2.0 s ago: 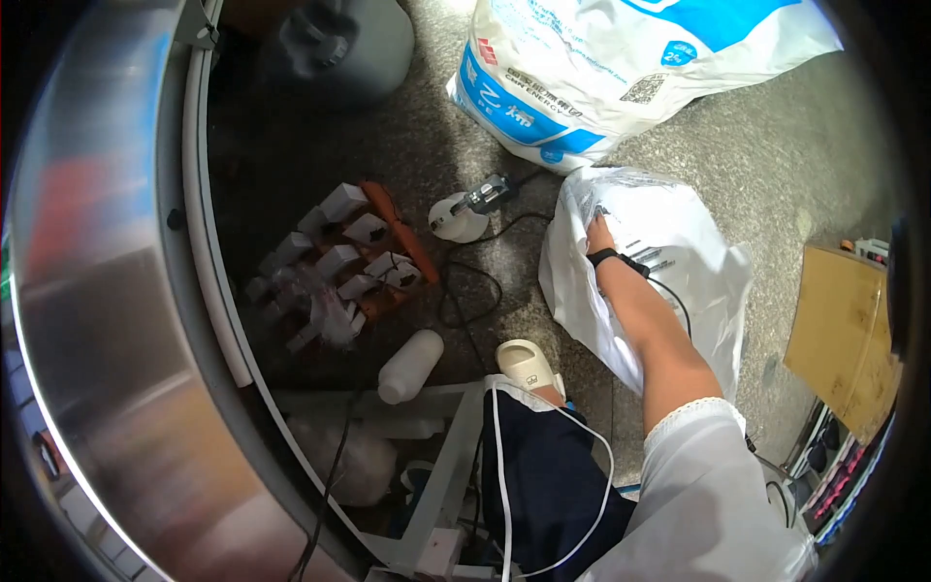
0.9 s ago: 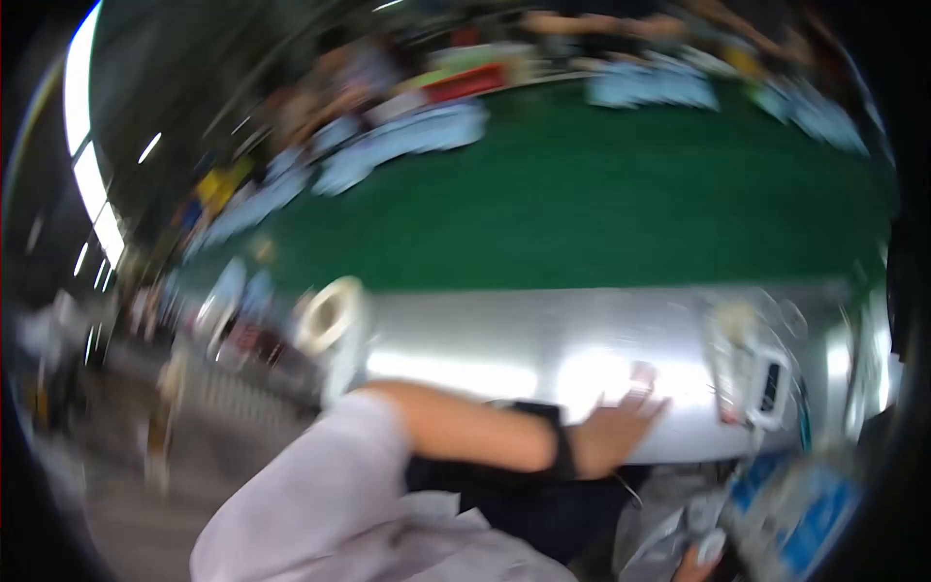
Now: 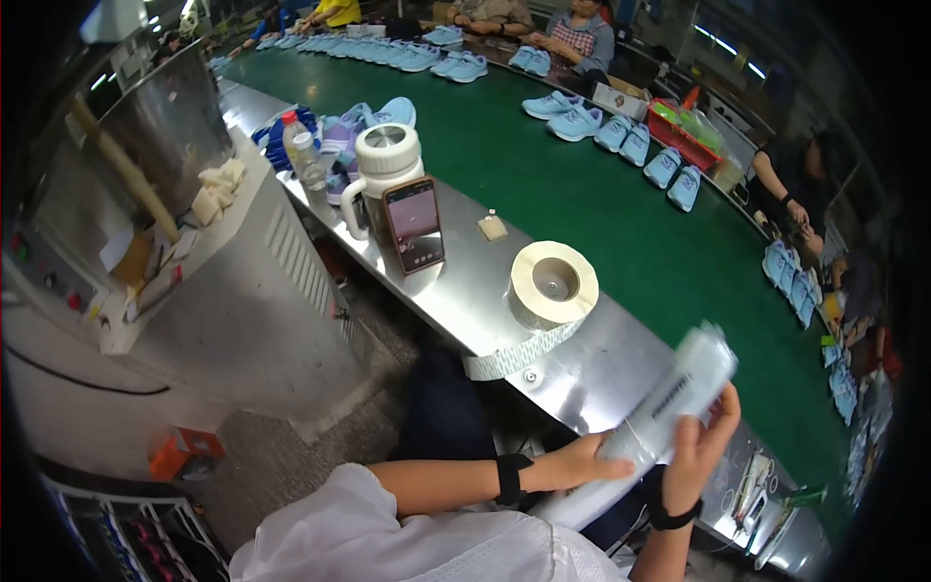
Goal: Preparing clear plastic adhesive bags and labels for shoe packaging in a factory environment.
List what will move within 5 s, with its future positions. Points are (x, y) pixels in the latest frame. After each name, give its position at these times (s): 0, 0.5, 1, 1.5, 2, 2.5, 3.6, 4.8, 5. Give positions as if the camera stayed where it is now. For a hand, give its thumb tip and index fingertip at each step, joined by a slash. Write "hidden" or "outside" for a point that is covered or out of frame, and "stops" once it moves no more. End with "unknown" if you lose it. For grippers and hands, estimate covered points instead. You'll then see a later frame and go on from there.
bundle of clear plastic bags: (644, 432) (606, 395) (603, 493) (592, 422) (583, 411) (622, 429) (605, 428) (618, 427) (621, 430)
thin rubber band: (639, 441) (617, 398) (759, 440) hidden hidden hidden hidden hidden hidden
left hand: (632, 469)/(630, 444) (598, 411)/(617, 418) (579, 498)/(585, 493) (586, 432)/(585, 439) (592, 392)/(598, 415) (629, 424)/(632, 444) (563, 468)/(573, 453) (584, 480)/(591, 478) (582, 482)/(588, 482)
right hand: (687, 420)/(714, 388) (632, 412)/(643, 410) (751, 440)/(749, 447) (757, 478)/(753, 480) (641, 503)/(638, 505) (638, 459)/(615, 448) (612, 465)/(611, 448) (602, 469)/(639, 446) (589, 469)/(638, 444)

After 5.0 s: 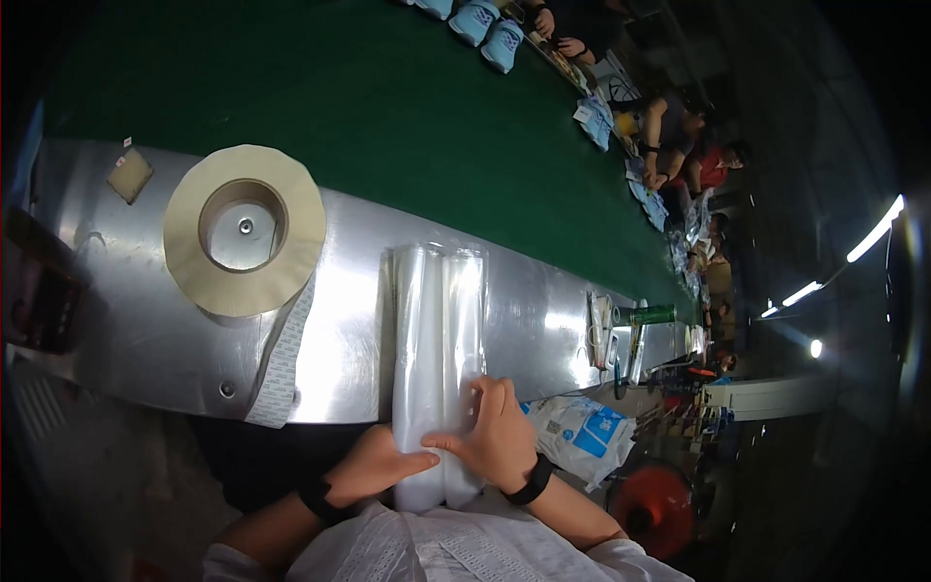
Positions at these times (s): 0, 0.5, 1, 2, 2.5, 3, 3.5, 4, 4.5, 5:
bundle of clear plastic bags: (439, 371) (444, 375) (439, 370) (451, 350) (442, 346) (447, 337) (447, 322) (435, 341) (450, 347) (457, 349)
left hand: (433, 458)/(436, 443) (423, 455)/(423, 433) (422, 444)/(414, 417) (460, 387)/(423, 329) (484, 366)/(462, 339) (499, 383)/(480, 340) (504, 376)/(484, 321) (466, 373)/(468, 332) (473, 386)/(491, 340) (470, 370)/(481, 340)
right hand: (431, 438)/(472, 386) (490, 402)/(508, 373) (456, 401)/(513, 341) (488, 372)/(485, 343) (486, 371)/(482, 345) (519, 352)/(496, 337) (500, 349)/(495, 328) (502, 359)/(486, 341) (483, 367)/(478, 345) (495, 378)/(483, 356)

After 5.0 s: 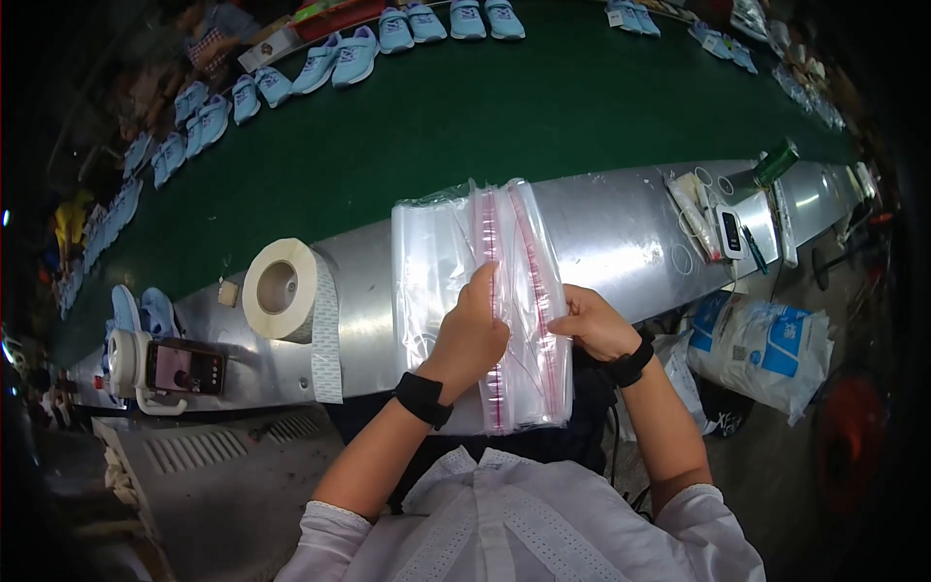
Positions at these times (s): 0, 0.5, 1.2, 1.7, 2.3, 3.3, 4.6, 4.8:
bundle of clear plastic bags: (482, 306) (477, 308) (480, 310) (473, 309) (475, 310) (492, 314) (450, 316) (486, 295)
left hand: (503, 321)/(501, 288) (495, 299)/(483, 276) (485, 294)/(468, 252) (512, 302)/(488, 290) (524, 298)/(496, 286) (349, 332)/(343, 288) (478, 415)/(457, 349) (487, 400)/(492, 374)
right hand: (542, 322)/(530, 303) (544, 336)/(527, 306) (549, 326)/(533, 318) (526, 328)/(517, 312) (525, 318)/(521, 311) (626, 269)/(615, 256) (666, 264)/(669, 219) (600, 397)/(579, 332)

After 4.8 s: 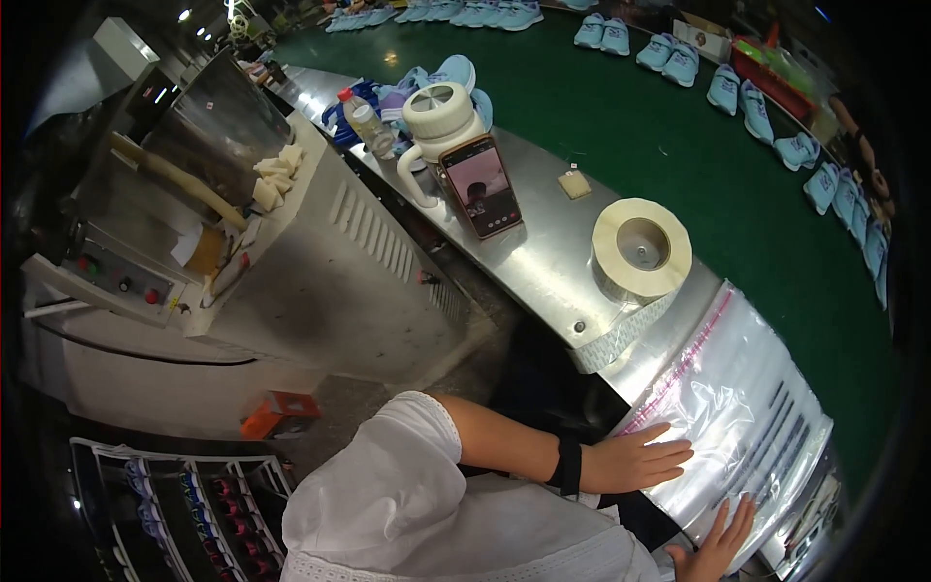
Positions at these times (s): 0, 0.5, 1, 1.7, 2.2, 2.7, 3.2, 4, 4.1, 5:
bundle of clear plastic bags: (727, 419) (728, 420) (735, 416) (734, 415) (729, 417) (735, 420) (742, 403) stops
left hand: (653, 480)/(677, 469) (653, 476)/(672, 467) (644, 459)/(672, 447) (654, 445)/(690, 447) (642, 467)/(680, 460) (653, 459)/(680, 453) (659, 422)/(685, 414) (607, 441)/(622, 394) (594, 427)/(601, 383) (606, 437)/(620, 431)
right hand: (679, 548)/(731, 502) (728, 545)/(740, 519) (733, 548)/(743, 529) (762, 535)/(766, 507) (753, 532)/(763, 507) (767, 532)/(770, 516) (761, 519)/(766, 500) (720, 548)/(775, 514) (720, 550)/(776, 516) (641, 468)/(646, 454)

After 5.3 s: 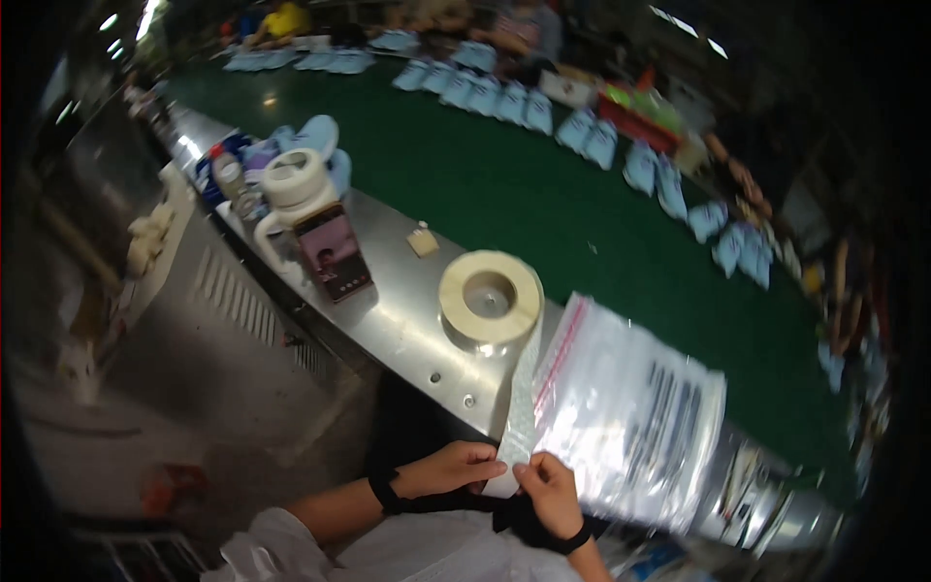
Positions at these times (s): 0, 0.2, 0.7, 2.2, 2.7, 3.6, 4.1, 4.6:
roll of labels: (490, 298) (502, 305) (481, 298) (477, 325) (488, 313) (478, 304) stops
small white piece of label paper: hidden hidden hidden hidden (482, 501) (551, 403) (557, 410) (580, 422)
left hand: (506, 464)/(509, 465) (526, 375)/(536, 385) (508, 424)/(504, 390) (514, 510)/(523, 498) (483, 486)/(494, 476) (539, 391)/(557, 394) (548, 401)/(563, 404) (587, 413)/(596, 415)
right hand: (517, 470)/(521, 478) (536, 478)/(539, 484) (518, 517)/(531, 523) (520, 519)/(519, 522) (494, 497)/(494, 493) (541, 443)/(565, 445) (599, 454)/(594, 462) (619, 467)/(615, 466)

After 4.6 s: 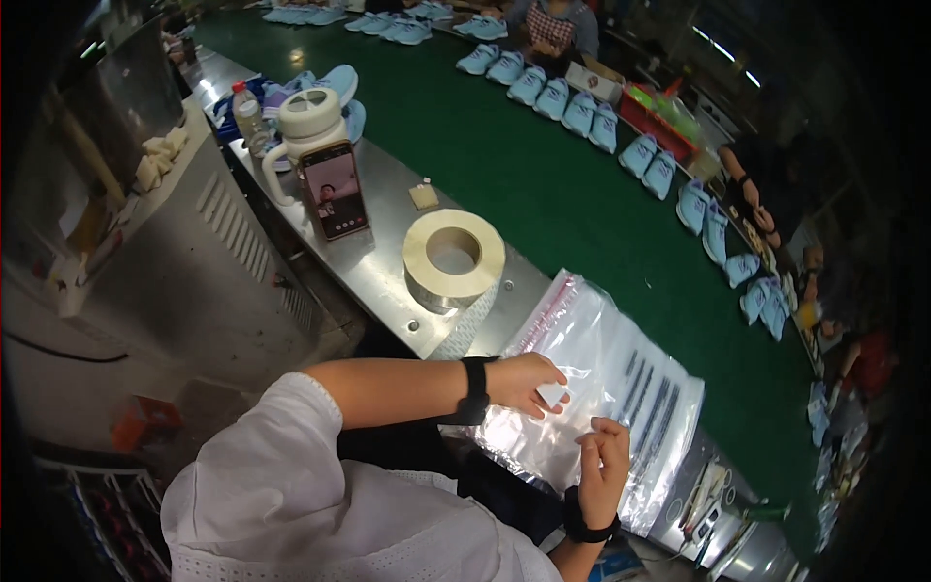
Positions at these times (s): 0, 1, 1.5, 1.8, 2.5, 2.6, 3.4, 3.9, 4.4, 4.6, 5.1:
left hand: (560, 384)/(569, 388) (545, 400)/(569, 389) (480, 379)/(497, 372) (412, 380)/(420, 394) (618, 413)/(636, 385) (619, 411)/(641, 380) (416, 408)/(417, 376) (449, 435)/(454, 434) (475, 402)/(481, 401) (443, 371)/(457, 366) (399, 387)/(416, 385)
right hand: (587, 442)/(582, 442) (637, 449)/(625, 434) (653, 501)/(660, 490) (623, 494)/(654, 482) (589, 495)/(596, 495) (581, 496)/(596, 490) (583, 476)/(619, 451) (490, 468)/(495, 453) (470, 440)/(479, 434) (484, 425)/(492, 430) (560, 424)/(556, 418)

